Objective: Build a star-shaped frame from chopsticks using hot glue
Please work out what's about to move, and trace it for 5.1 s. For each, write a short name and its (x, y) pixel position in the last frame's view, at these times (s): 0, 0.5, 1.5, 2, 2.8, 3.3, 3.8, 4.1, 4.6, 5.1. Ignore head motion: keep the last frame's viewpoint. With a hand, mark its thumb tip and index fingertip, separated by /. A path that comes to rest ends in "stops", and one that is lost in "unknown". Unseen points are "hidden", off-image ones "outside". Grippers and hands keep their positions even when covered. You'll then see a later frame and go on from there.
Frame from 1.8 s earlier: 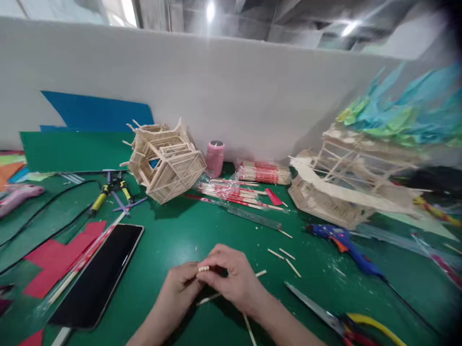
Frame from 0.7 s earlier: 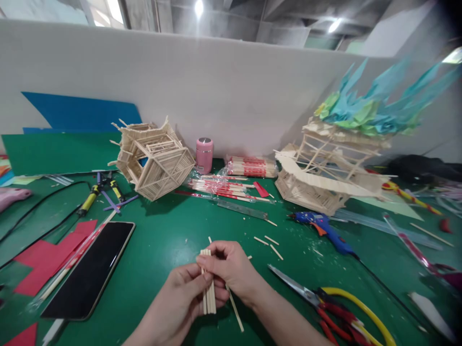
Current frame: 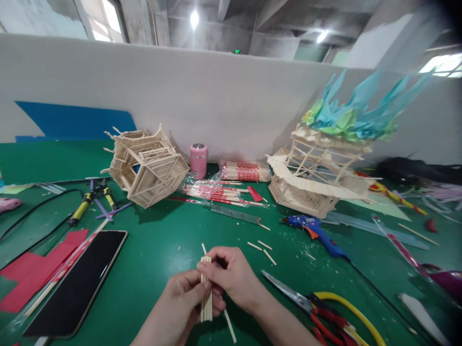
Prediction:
red and yellow handled scissors: (315, 309) (315, 309) hidden hidden (271, 313) (270, 314) (272, 323) (273, 325) (273, 324) (275, 332)
bundle of short chopstick pieces: (206, 289) (212, 291) (222, 283) (217, 284) (220, 299) (222, 304) (224, 313) stops
left hand: (219, 273)/(222, 286) (222, 281)/(226, 299) (233, 271)/(232, 276) (226, 271)/(227, 277) (228, 308)/(235, 318) (230, 309)/(235, 323) (228, 321)/(238, 331) (229, 323)/(240, 332) (229, 323)/(236, 341) (230, 326)/(239, 342)
right hand: (197, 263)/(205, 273) (203, 273)/(208, 279) unknown

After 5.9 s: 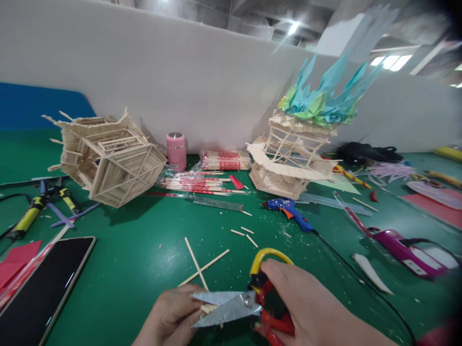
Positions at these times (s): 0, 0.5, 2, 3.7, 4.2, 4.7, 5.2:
red and yellow handled scissors: (258, 300) (257, 301) (282, 266) (295, 281) (296, 267) (296, 252) (294, 251)
bundle of short chopstick pieces: (207, 309) (202, 310) (180, 269) (164, 277) (184, 287) (181, 294) (180, 296)
short chopstick piece: hidden hidden hidden (322, 290) (287, 274) (251, 259) (214, 243)
left hand: (215, 312)/(221, 326) (210, 310)/(220, 324) (188, 269)/(192, 275) (179, 281)/(175, 283) (188, 287)/(183, 293) (176, 287)/(178, 298) (173, 292)/(181, 300)
right hand: (268, 321)/(262, 291) (263, 317)/(261, 295) (274, 273)/(276, 268) (320, 303)/(311, 281) unknown

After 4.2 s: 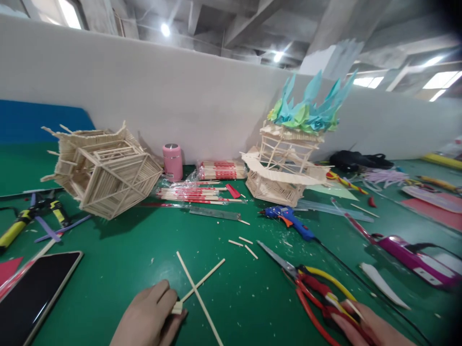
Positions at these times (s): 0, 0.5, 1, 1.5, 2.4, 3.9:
red and yellow handled scissors: (299, 279) (298, 261) stops
bundle of short chopstick pieces: (176, 308) (172, 316) (171, 319) (164, 297) (167, 286) (145, 284)
short chopstick piece: (289, 288) (249, 270) (210, 253) (207, 259) (198, 285) (203, 274)
left hand: (180, 308)/(175, 316) (166, 309)/(169, 322) (163, 315)/(172, 325) (167, 295)/(175, 294) (167, 286)/(172, 284) (194, 300)/(202, 294)

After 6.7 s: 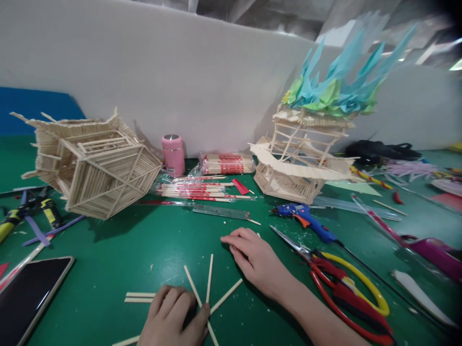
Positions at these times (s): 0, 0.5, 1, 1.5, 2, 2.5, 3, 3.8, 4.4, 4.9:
short chopstick piece: (209, 278) (210, 278) (208, 282) (209, 288) (210, 286) (211, 282) stops
left hand: (197, 311)/(208, 306) (199, 316)/(211, 308) (197, 318)/(207, 305) (196, 319)/(208, 307) (195, 331)/(208, 305) (151, 311)/(165, 292) (204, 323)/(218, 307) (201, 319)/(215, 301) (202, 318)/(216, 302) (205, 317)/(217, 306)
right hand: (234, 247)/(219, 241) (226, 259)/(210, 255) (227, 263)/(209, 253) (216, 286)/(204, 290) (220, 273)/(203, 272) (241, 238)/(228, 228) (233, 246)/(218, 242) (225, 253)/(209, 250) (226, 255)/(209, 255) (225, 257)/(209, 253)

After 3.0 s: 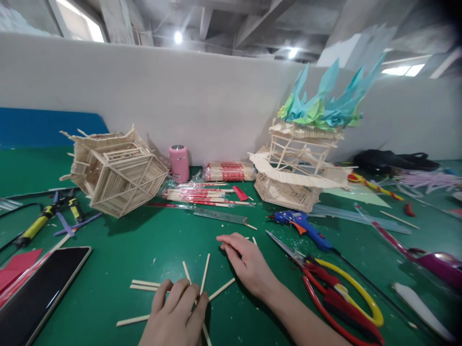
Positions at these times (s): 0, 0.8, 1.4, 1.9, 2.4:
right hand: (226, 245)/(214, 240) (220, 251)/(206, 247) stops

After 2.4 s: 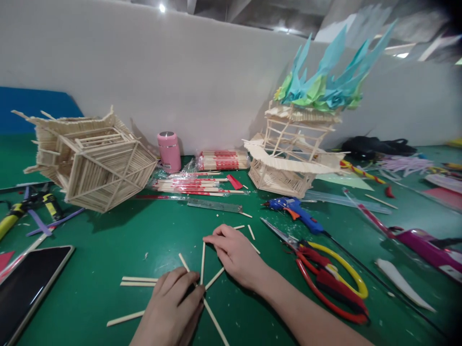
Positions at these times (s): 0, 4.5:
right hand: (217, 244)/(200, 241) (288, 263)/(289, 244)

